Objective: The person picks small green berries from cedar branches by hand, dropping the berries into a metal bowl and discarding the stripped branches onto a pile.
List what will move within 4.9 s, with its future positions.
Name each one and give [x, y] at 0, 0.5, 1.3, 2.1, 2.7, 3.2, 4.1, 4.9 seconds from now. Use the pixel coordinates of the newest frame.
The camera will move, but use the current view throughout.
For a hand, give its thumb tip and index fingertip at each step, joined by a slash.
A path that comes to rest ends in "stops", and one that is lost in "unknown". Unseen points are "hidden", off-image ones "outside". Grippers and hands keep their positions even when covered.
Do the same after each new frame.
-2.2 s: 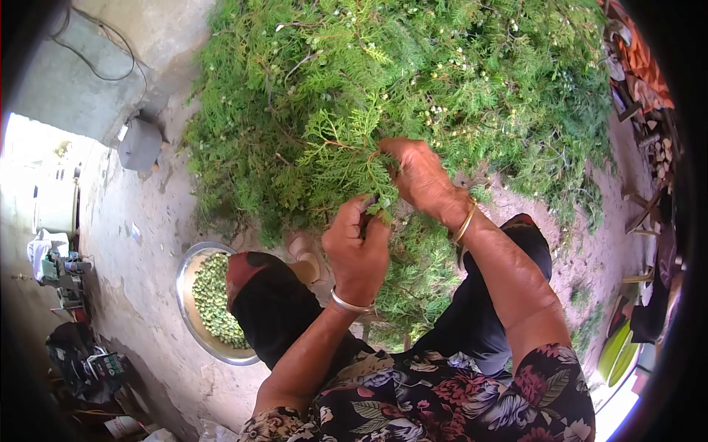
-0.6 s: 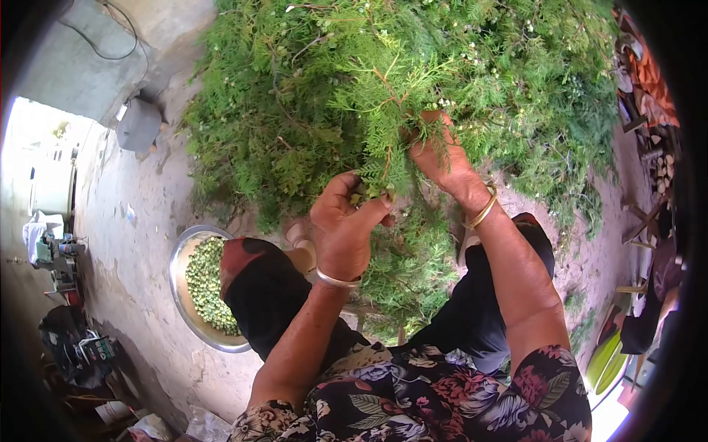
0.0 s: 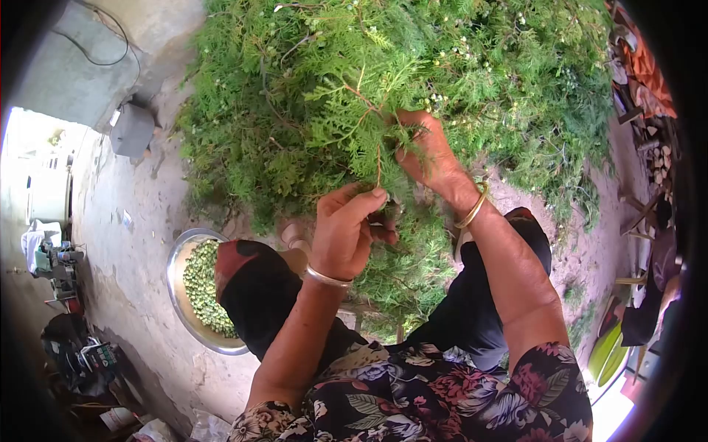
long leafy cedar branch: [374, 113] [382, 114] [370, 116] [377, 128] [401, 128] [405, 132] [447, 141] [480, 266]
handful of small green berries: hidden [376, 232] [379, 220] [332, 146] [347, 171] hidden hidden hidden
left hand: [378, 193]/[386, 192] [364, 208]/[379, 220] [374, 196]/[378, 204] [291, 130]/[334, 125] [342, 148]/[348, 138] [361, 155]/[359, 150] [191, 278]/[176, 266] [373, 237]/[373, 223]
right hand: [397, 145]/[396, 115] [420, 122]/[411, 108] [405, 132]/[402, 108] [388, 162]/[386, 133] [371, 142]/[372, 137] [375, 142]/[374, 135] [464, 100]/[454, 125] [467, 273]/[445, 293]

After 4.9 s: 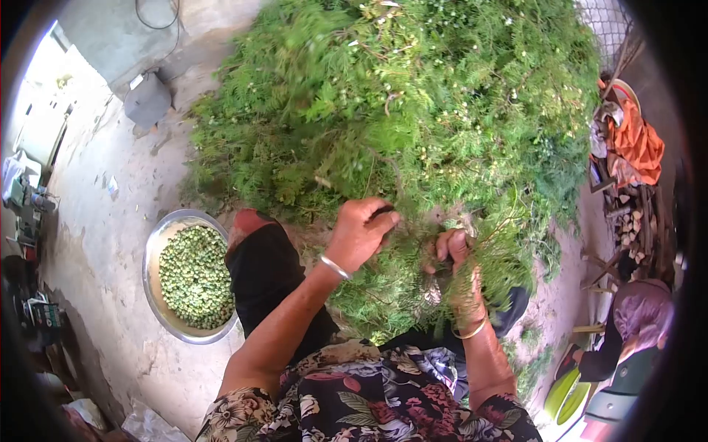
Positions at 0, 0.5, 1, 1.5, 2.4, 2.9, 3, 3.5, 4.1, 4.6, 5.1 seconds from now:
long leafy cedar branch: [465, 238] [454, 285] [452, 296] [427, 298] [419, 306] [426, 308] [425, 307] [388, 264] [340, 177] [316, 209] [304, 176]
left hand: [390, 216]/[390, 209] [375, 273]/[373, 273] [275, 233]/[280, 233] [184, 258]/[171, 244] [338, 288]/[334, 277] [149, 241]/[151, 247] [168, 244]/[157, 245] [366, 192]/[370, 201] [324, 120]/[326, 125] [305, 162]/[311, 147] [269, 74]/[278, 83]
right hand: [460, 231]/[441, 256] [454, 270]/[439, 285] [462, 280]/[448, 285] [440, 293]/[428, 304] [408, 310]/[400, 323] [434, 305]/[421, 321] [429, 307]/[417, 323] [416, 331]/[410, 334] [354, 320]/[338, 305] [374, 352]/[368, 345] [406, 327]/[401, 322]

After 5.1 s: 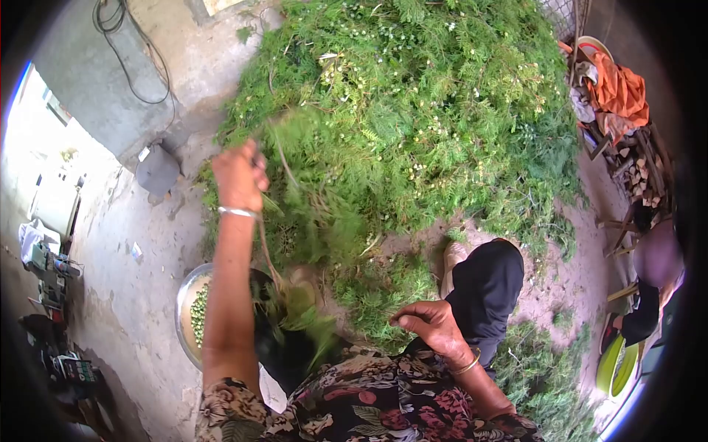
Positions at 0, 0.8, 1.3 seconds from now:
long leafy cedar branch: [290, 210] [344, 205] [360, 222]
left hand: [249, 140]/[257, 145] [347, 214]/[350, 211] [345, 265]/[346, 260]
right hand: [401, 320]/[396, 318] [412, 292]/[418, 280] [376, 258]/[372, 256]

